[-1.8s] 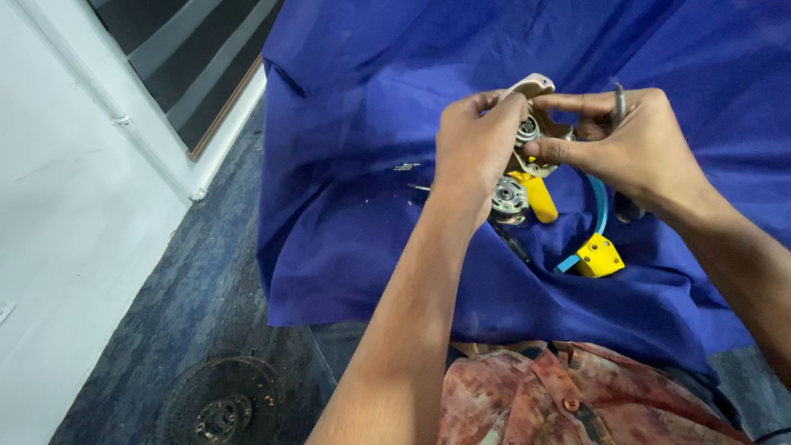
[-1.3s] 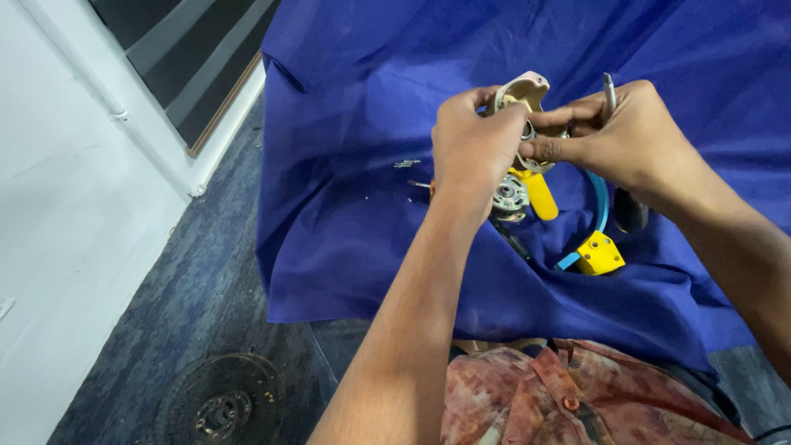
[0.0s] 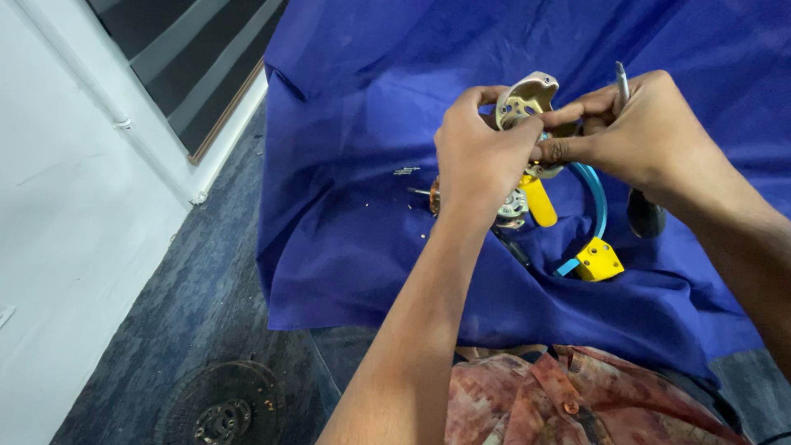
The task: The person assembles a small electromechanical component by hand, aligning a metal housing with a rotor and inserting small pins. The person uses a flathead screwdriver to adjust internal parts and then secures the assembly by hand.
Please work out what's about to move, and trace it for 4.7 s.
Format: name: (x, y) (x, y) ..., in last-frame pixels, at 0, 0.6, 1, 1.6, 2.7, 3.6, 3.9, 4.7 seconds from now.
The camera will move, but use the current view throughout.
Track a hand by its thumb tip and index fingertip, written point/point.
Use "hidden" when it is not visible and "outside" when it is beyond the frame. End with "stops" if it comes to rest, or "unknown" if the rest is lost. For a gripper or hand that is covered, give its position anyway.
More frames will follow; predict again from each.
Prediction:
metal motor housing: (529, 116) (528, 120) (537, 112) (533, 116) (539, 113) (564, 115) (555, 111) (557, 100)
left hand: (532, 122)/(509, 100) (522, 127)/(500, 95) (533, 111)/(509, 89) (526, 126)/(498, 95) (541, 110)/(520, 78) (570, 111)/(533, 96) (550, 102)/(517, 85) (567, 92)/(518, 90)
right hand: (539, 147)/(544, 123) (537, 153)/(544, 132) (547, 141)/(552, 120) (542, 149)/(551, 129) (554, 114)/(552, 109) (575, 109)/(576, 102) (559, 110)/(559, 98) (570, 110)/(571, 98)

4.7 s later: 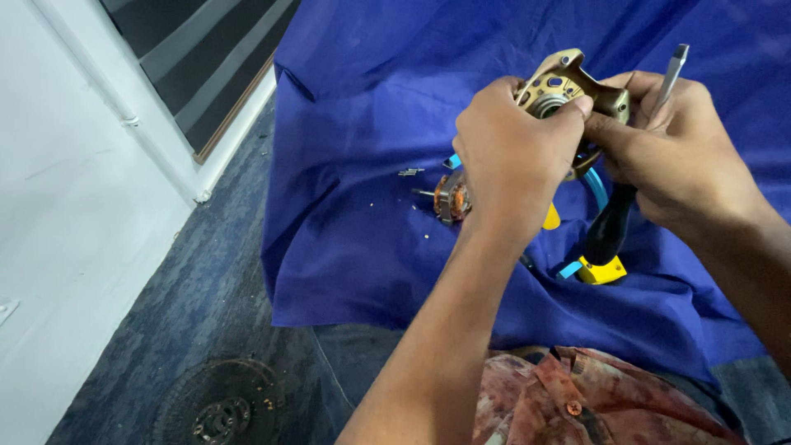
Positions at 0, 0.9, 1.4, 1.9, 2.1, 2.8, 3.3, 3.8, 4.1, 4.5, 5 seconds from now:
metal motor housing: (569, 105) (581, 80) (593, 73) (618, 74) (609, 78) (621, 73) (643, 51) (663, 36) (654, 47) (670, 51) (643, 59)
black-handled flathead screwdriver: (634, 167) (634, 163) (652, 158) (666, 154) (660, 159) (663, 157) (658, 160) (688, 145) (676, 153) (685, 160) (680, 138)
left hand: (579, 97)/(530, 94) (574, 77)/(540, 60) (586, 72)/(553, 64) (611, 70)/(582, 62) (604, 83)/(575, 76) (619, 66)/(592, 34) (636, 48)/(616, 33) (662, 48)/(629, 9) (652, 55)/(622, 32) (654, 32)/(623, 8) (620, 66)/(610, 41)
right hand: (582, 114)/(582, 103) (584, 99)/(577, 99) (611, 94)/(604, 102) (620, 99)/(611, 91) (620, 101)/(618, 99) (622, 85)/(616, 93) (633, 84)/(629, 84) (659, 77)/(647, 69) (667, 86)/(657, 75) (677, 44)/(664, 53) (629, 79)/(630, 67)

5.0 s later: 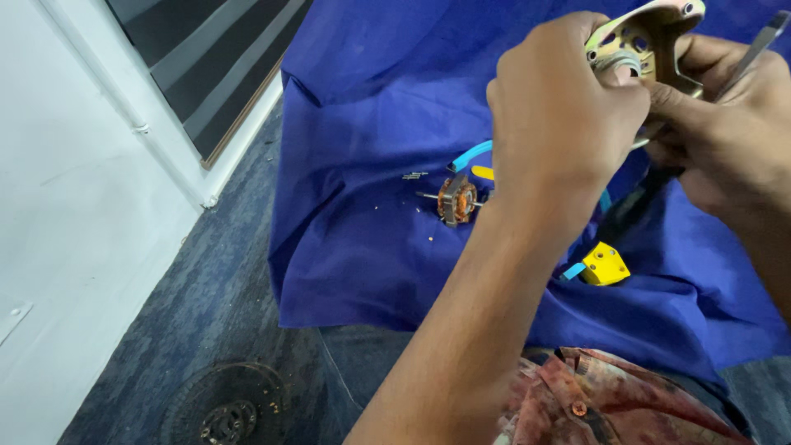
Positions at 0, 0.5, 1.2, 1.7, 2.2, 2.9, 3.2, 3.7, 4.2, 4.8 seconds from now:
metal motor housing: (645, 64) (639, 87) (611, 111) (602, 108) (598, 105) (599, 104) (610, 101) (597, 122) (587, 130) (569, 154)
black-handled flathead screwdriver: (682, 142) (682, 127) (655, 155) (658, 152) (659, 154) (671, 148) (676, 146) (660, 167) (646, 172) (618, 199)
left hand: (622, 71)/(612, 46) (593, 98)/(601, 42) (592, 104)/(567, 95) (578, 99)/(558, 100) (597, 96)/(553, 94) (608, 101)/(556, 97) (600, 104)/(566, 92) (575, 111)/(557, 111) (576, 124)/(547, 121) (560, 147)/(536, 133)
right hand: (631, 84)/(632, 72) (616, 109)/(642, 40) (602, 129)/(593, 100) (604, 127)/(590, 89) (610, 122)/(587, 89) (622, 110)/(589, 80) (613, 123)/(587, 75) (597, 128)/(590, 119) (592, 137)/(588, 126) (568, 160)/(567, 147)

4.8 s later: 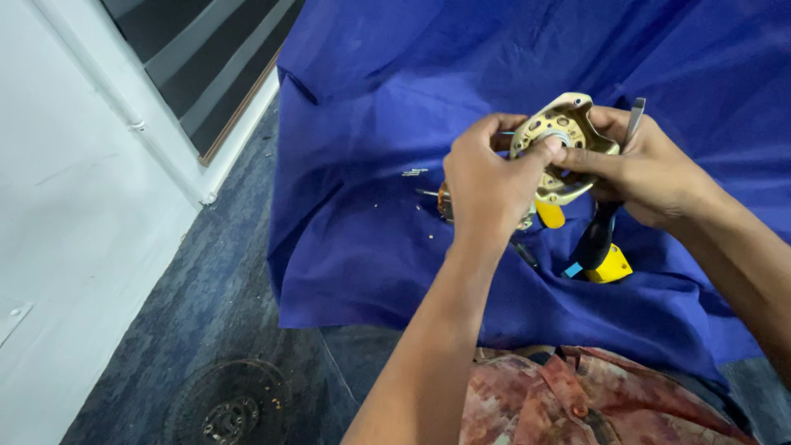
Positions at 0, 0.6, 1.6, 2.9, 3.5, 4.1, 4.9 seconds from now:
metal motor housing: (562, 147) (538, 166) (531, 172) (530, 120) (528, 124) (520, 145) (501, 164)
black-handled flathead screwdriver: (612, 192) (595, 198) (591, 192) (580, 195) (576, 193) (567, 201) (545, 208)
left hand: (553, 140)/(528, 127) (482, 130)/(464, 180) (515, 150)/(502, 149) (547, 114)/(500, 109) (536, 108)/(493, 99) (530, 132)/(520, 131) (499, 153)/(499, 142)
right hand: (561, 153)/(560, 140) (532, 169)/(531, 149) (552, 181)/(554, 133) (575, 109)/(554, 89) (573, 114)/(555, 92) (561, 129)/(544, 110) (529, 136)/(513, 126)

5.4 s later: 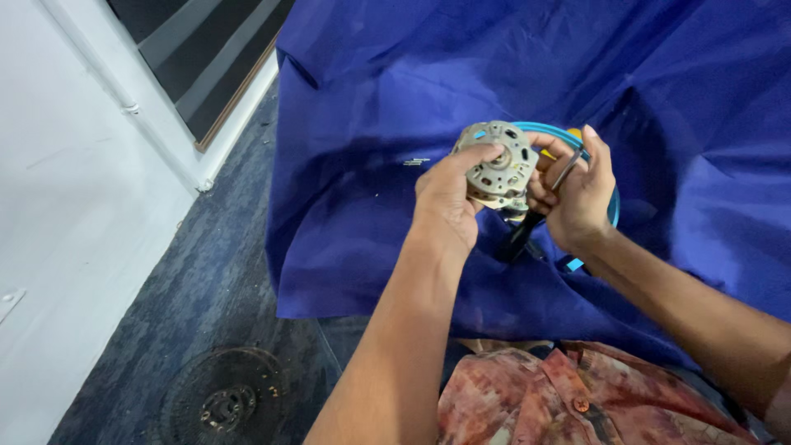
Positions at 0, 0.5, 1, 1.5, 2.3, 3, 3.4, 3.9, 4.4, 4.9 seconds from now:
metal motor housing: (496, 161) (476, 155) (475, 150) (478, 153) (477, 161) (473, 176) (471, 179) (469, 179) (477, 178) (472, 162)
black-handled flathead screwdriver: (543, 206) (545, 195) (583, 181) (578, 181) (568, 187) (572, 195) (573, 202) (577, 225) (563, 211) (553, 216)
left hand: (494, 148)/(490, 143) (474, 141)/(471, 139) (476, 133)/(470, 131) (480, 134)/(477, 130) (475, 141)/(467, 141) (473, 158)/(465, 156) (471, 162)/(463, 159) (465, 162)/(463, 153) (475, 156)/(472, 155) (461, 134)/(461, 141)
right hand: (591, 128)/(523, 145) (558, 136)/(531, 166) (536, 146)/(523, 164) (531, 160)/(525, 177) (514, 162)/(519, 190) (509, 172)/(517, 203) (508, 176)/(509, 200) (519, 160)/(505, 190) (496, 186)/(490, 157) (487, 181)/(492, 150)

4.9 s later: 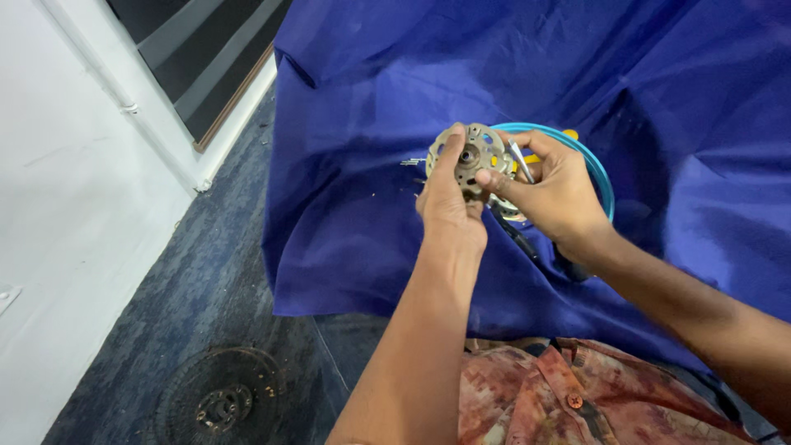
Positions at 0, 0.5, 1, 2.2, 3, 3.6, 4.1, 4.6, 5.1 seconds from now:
metal motor housing: (468, 159) (469, 164) (478, 169) (484, 179) (479, 186) (479, 183) (480, 187) (479, 191) (473, 196)
black-handled flathead screwdriver: (549, 213) (558, 211) (570, 177) (564, 174) (564, 180) (564, 176) (567, 180) (564, 185) (558, 188)
left hand: (457, 132)/(458, 139) (475, 131)/(463, 133) (489, 139)/(480, 137) (490, 146)/(488, 142) (493, 159)/(484, 157) (494, 155)/(492, 154) (496, 158)/(491, 157) (495, 164)/(486, 160) (488, 171)/(483, 167)
right hand: (483, 178)/(488, 147) (517, 146)/(507, 169) (526, 138)/(514, 163) (511, 161)/(534, 195) (512, 176)/(533, 210) (512, 170)/(528, 201) (511, 180)/(521, 206) (507, 186)/(521, 212) (500, 190)/(525, 217)

